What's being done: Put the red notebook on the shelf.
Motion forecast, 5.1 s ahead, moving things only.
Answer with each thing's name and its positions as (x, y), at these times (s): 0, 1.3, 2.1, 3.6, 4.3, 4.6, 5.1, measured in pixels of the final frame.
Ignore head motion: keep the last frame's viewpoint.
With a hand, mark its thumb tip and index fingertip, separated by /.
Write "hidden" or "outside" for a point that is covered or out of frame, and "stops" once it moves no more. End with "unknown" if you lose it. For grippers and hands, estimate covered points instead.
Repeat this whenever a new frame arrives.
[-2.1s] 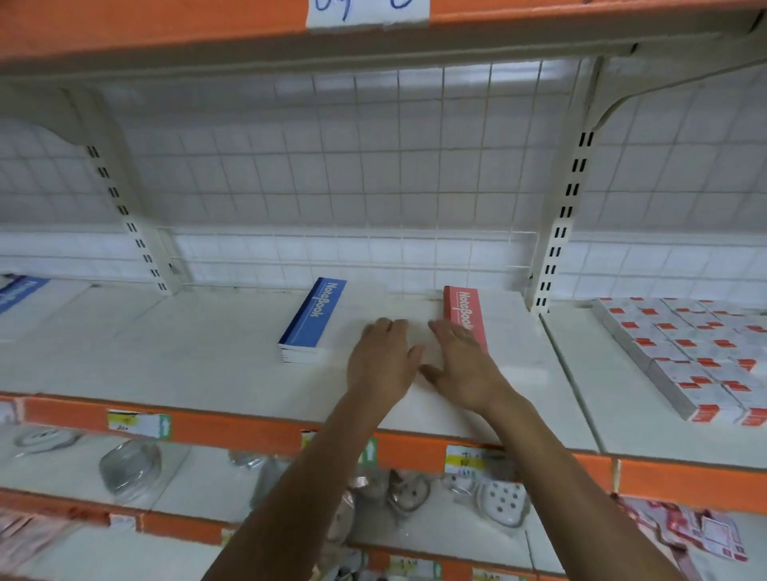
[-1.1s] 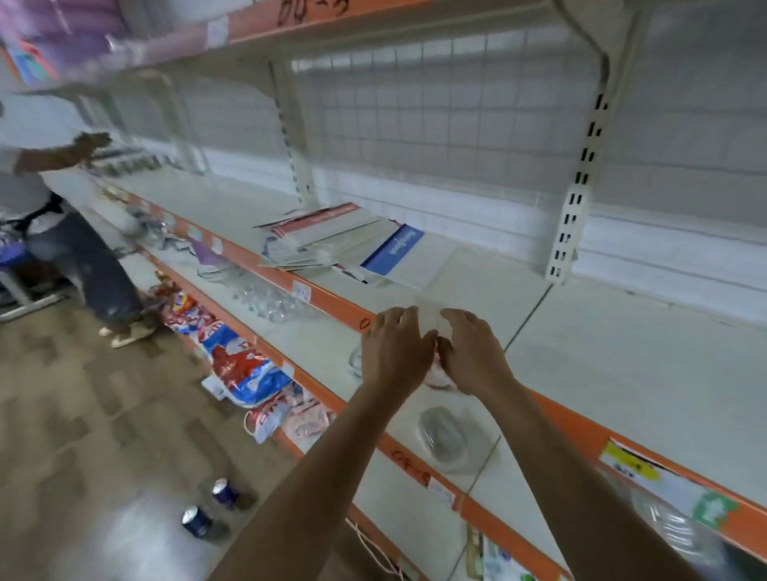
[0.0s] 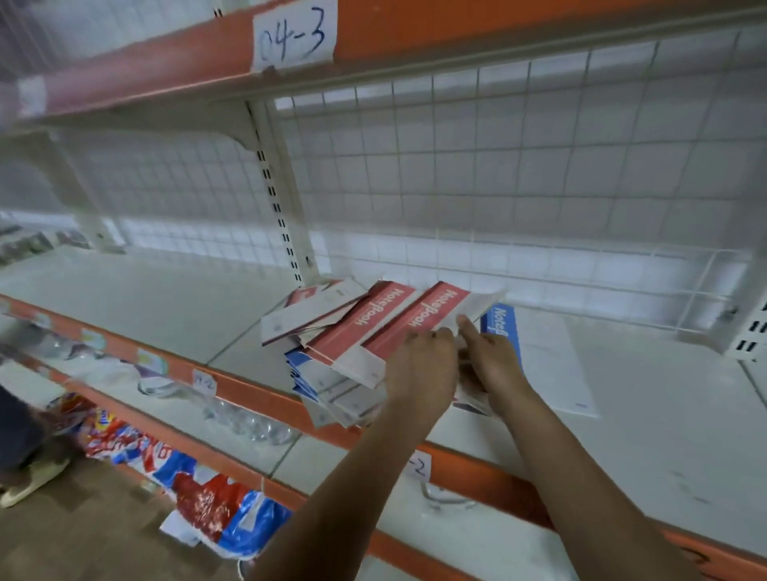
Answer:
red and white notebook bunch: (422, 326) (517, 361) (667, 313) outside hidden hidden hidden
left hand: (452, 335)/(445, 344) (455, 338)/(454, 329) (620, 299)/(598, 288) outside unknown
right hand: (462, 320)/(452, 349) (550, 364)/(526, 346) (733, 326)/(720, 312) outside unknown

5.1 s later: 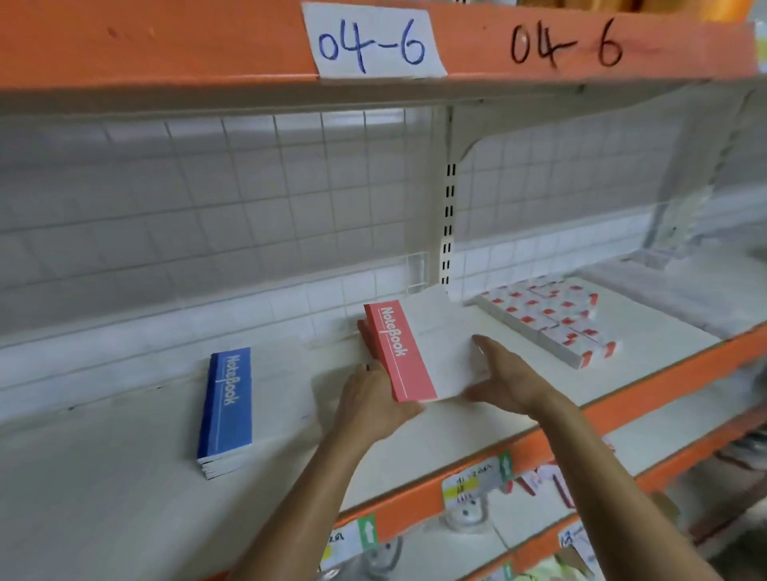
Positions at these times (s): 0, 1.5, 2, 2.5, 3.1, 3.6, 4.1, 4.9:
left hand: (427, 401)/(408, 381) (426, 396)/(395, 377) (250, 446)/(220, 433) outside outside unknown
right hand: (459, 389)/(470, 333) (453, 388)/(459, 333) (265, 452)/(247, 410) outside outside outside outside outside

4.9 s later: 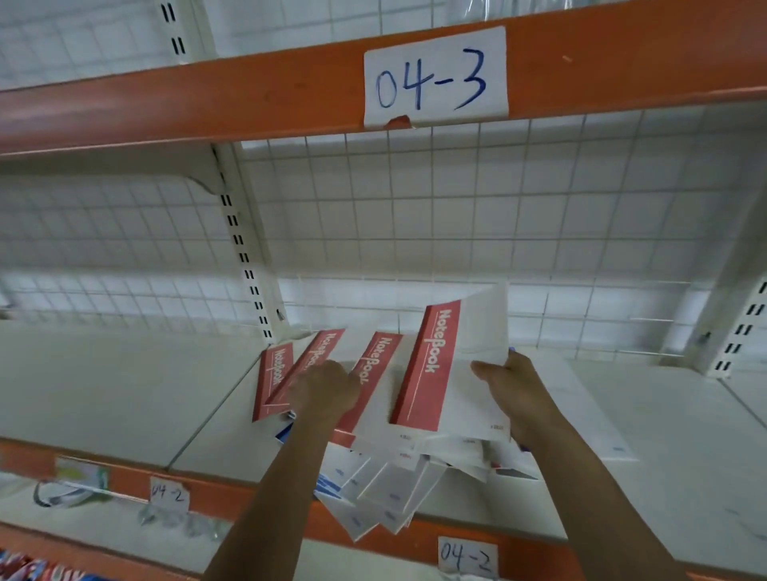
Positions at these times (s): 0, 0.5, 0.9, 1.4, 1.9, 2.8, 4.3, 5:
red and white notebook bunch: (455, 365) (448, 376) (437, 381) (427, 394) (434, 398) (477, 351) (678, 418) outside
left hand: (361, 361)/(338, 388) (369, 331)/(354, 329) (392, 350)/(386, 362) (408, 393)/(414, 373) (331, 371)/(301, 393) (419, 339)/(423, 330) (631, 457)/(621, 436) outside
right hand: (477, 363)/(467, 349) (471, 381)/(460, 358) (455, 373)/(447, 361) (455, 374)/(448, 372) (460, 389)/(461, 377) (510, 326)/(500, 324) (729, 465)/(724, 459) outside

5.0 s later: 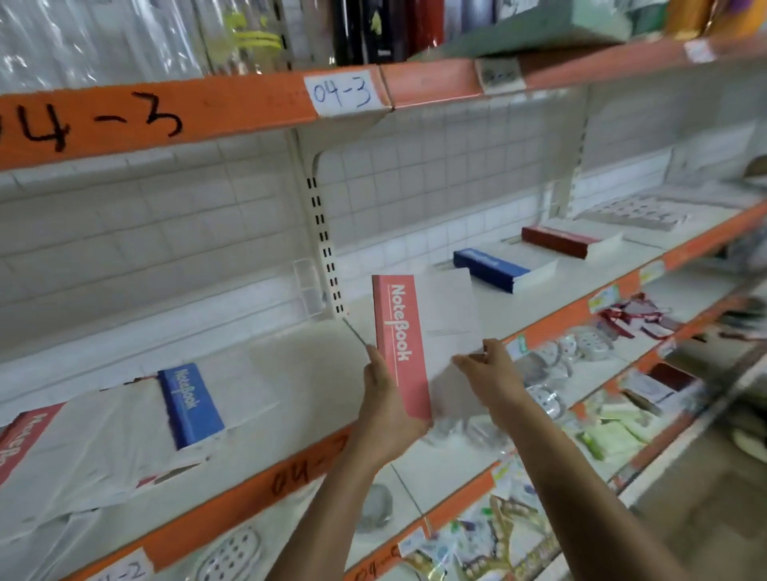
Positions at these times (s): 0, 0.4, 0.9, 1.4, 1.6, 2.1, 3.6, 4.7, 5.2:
red and white notebook bunch: (429, 344) (624, 318) (649, 258) (617, 213) (608, 208) (595, 217) (599, 213) (604, 213) hidden
left hand: (446, 414)/(366, 340) (626, 380)/(550, 315) (651, 306)/(598, 273) (629, 253)/(583, 231) (626, 238)/(583, 226) (601, 243)/(571, 234) (603, 236)/(577, 217) (576, 240)/(557, 221) (507, 338)/(482, 333)
right hand: (456, 355)/(464, 353) (652, 327)/(660, 319) (682, 301)/(673, 277) (640, 241)/(640, 216) (628, 230)/(623, 213) (608, 234)/(600, 228) (602, 237)/(582, 219) (589, 250)/(564, 222) (527, 336)/(493, 325)

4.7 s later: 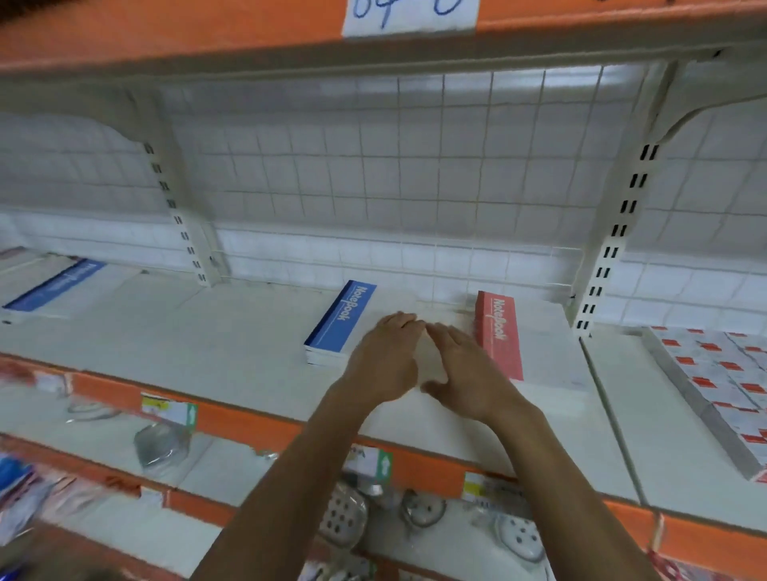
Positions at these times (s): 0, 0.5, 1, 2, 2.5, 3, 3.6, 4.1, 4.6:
red and white notebook bunch: hidden outside outside outside (38, 279) (4, 277) (14, 293) (27, 292) (33, 302)
left hand: (419, 352)/(424, 308) (109, 390)/(116, 369) outside outside outside outside outside outside outside
right hand: (413, 379)/(419, 315) (116, 405)/(105, 367) outside outside (24, 287)/(36, 275) (10, 274)/(8, 271) (6, 298)/(7, 287) (23, 297)/(16, 294) (27, 297)/(28, 292)

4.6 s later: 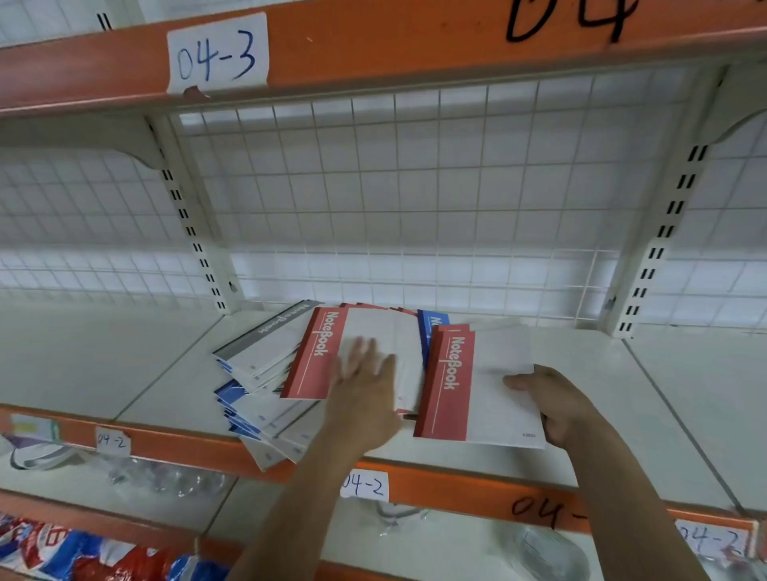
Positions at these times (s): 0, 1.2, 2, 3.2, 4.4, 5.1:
red and white notebook bunch: (479, 385) (565, 325) (675, 338) hidden outside outside
left hand: (383, 401)/(393, 345) (516, 345)/(514, 333) (574, 381)/(570, 360) outside outside outside
right hand: (505, 382)/(496, 373) (585, 354)/(578, 334) (665, 392)/(664, 368) unknown

